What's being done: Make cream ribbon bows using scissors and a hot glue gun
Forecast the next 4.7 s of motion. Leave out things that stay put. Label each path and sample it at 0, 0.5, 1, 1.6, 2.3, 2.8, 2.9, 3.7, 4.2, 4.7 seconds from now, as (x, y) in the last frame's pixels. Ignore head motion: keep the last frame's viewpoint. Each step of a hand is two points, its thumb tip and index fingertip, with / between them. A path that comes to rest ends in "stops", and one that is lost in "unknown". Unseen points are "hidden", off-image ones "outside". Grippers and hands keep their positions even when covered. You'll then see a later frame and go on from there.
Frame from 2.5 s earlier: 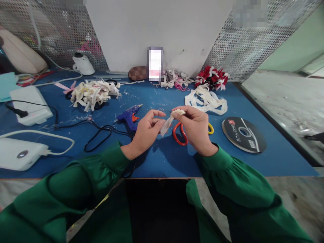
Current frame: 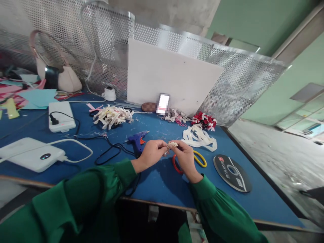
cream printed ribbon strip: (171, 145) (169, 139) (172, 138) (174, 139) (171, 141) (171, 140) (171, 140) (169, 141) stops
left hand: (170, 147)/(169, 152) (167, 143)/(163, 143) (171, 143)/(166, 148) (171, 141)/(166, 148) (171, 143)/(166, 147) (169, 142)/(164, 148) (169, 142)/(164, 148) (169, 141)/(164, 147) (166, 141)/(166, 145) (171, 143)/(164, 148)

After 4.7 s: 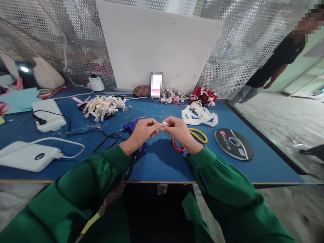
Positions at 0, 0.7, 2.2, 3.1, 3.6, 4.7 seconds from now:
right hand: (159, 127)/(163, 126) (163, 121)/(167, 128) (165, 122)/(166, 125) (164, 124)/(165, 128) (165, 124)/(167, 127) (164, 127)/(167, 128)

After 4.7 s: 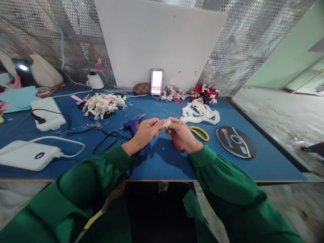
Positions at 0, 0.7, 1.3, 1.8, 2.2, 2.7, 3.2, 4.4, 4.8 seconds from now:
cream printed ribbon strip: (167, 124) (165, 124) (165, 124) (164, 121) (155, 119) (156, 120) (156, 119) (160, 123) (158, 102)
left hand: (164, 119)/(160, 132) (164, 121)/(160, 131) (164, 120)/(161, 130) (163, 118)/(162, 127) (163, 121)/(162, 122) (157, 117)/(156, 118) (161, 119)/(160, 120) (166, 115)/(165, 118) (154, 87)/(152, 72)
right hand: (164, 125)/(168, 126) (164, 124)/(165, 125) (163, 121)/(165, 127) (165, 120)/(167, 125) (168, 115)/(164, 124) (177, 115)/(177, 114) (168, 132)/(170, 123) (167, 145)/(165, 144) (170, 140)/(169, 141)

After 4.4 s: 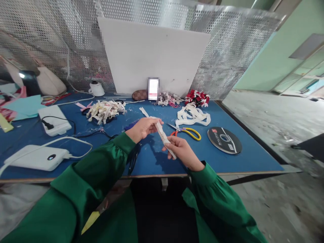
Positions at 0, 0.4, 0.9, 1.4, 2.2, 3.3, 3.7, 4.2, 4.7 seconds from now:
cream printed ribbon strip: (157, 126) (155, 107) (155, 121) (152, 124) (149, 126) (147, 122) (148, 125) stops
scissors with red and yellow handles: (182, 131) (182, 131) (182, 131) (182, 131) (183, 137) (172, 120) (174, 120) stops
left hand: (162, 118)/(162, 121) (151, 95)/(150, 82) (168, 131)/(166, 139) (169, 136)/(168, 136) (166, 135)/(164, 136) (162, 128)/(161, 130) (170, 136)/(169, 136) stops
right hand: (164, 143)/(163, 143) (166, 139)/(166, 140) (166, 136)/(166, 139) (169, 144)/(170, 147) (197, 142)/(195, 130) (167, 130)/(168, 126) (169, 130)/(170, 126) stops

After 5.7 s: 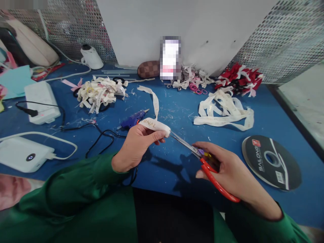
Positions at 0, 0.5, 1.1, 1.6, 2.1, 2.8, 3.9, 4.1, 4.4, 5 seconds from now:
scissors with red and yellow handles: (202, 157) (198, 158) (197, 158) (197, 157) (196, 158) (198, 157) (196, 158) (196, 158) (195, 158) (198, 158)
left hand: (168, 132)/(166, 131) (171, 137)/(169, 135) (171, 139)/(170, 138) (171, 140)/(170, 139) (172, 144)/(171, 143) (169, 135)/(167, 133) (170, 140)/(167, 133) (170, 140)/(167, 133) (172, 142)/(169, 135) (171, 138)/(170, 131)

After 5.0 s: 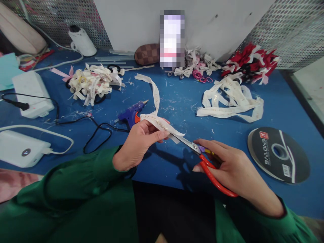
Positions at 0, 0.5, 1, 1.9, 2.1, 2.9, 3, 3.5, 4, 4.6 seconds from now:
left hand: (171, 132)/(170, 124) (169, 130)/(168, 124) (171, 134)/(169, 125) (170, 133)/(169, 124) (171, 134)/(169, 124) (173, 137)/(171, 126) (174, 138)/(171, 127) (175, 139)/(173, 126) (169, 128)/(169, 123) (172, 134)/(171, 125)

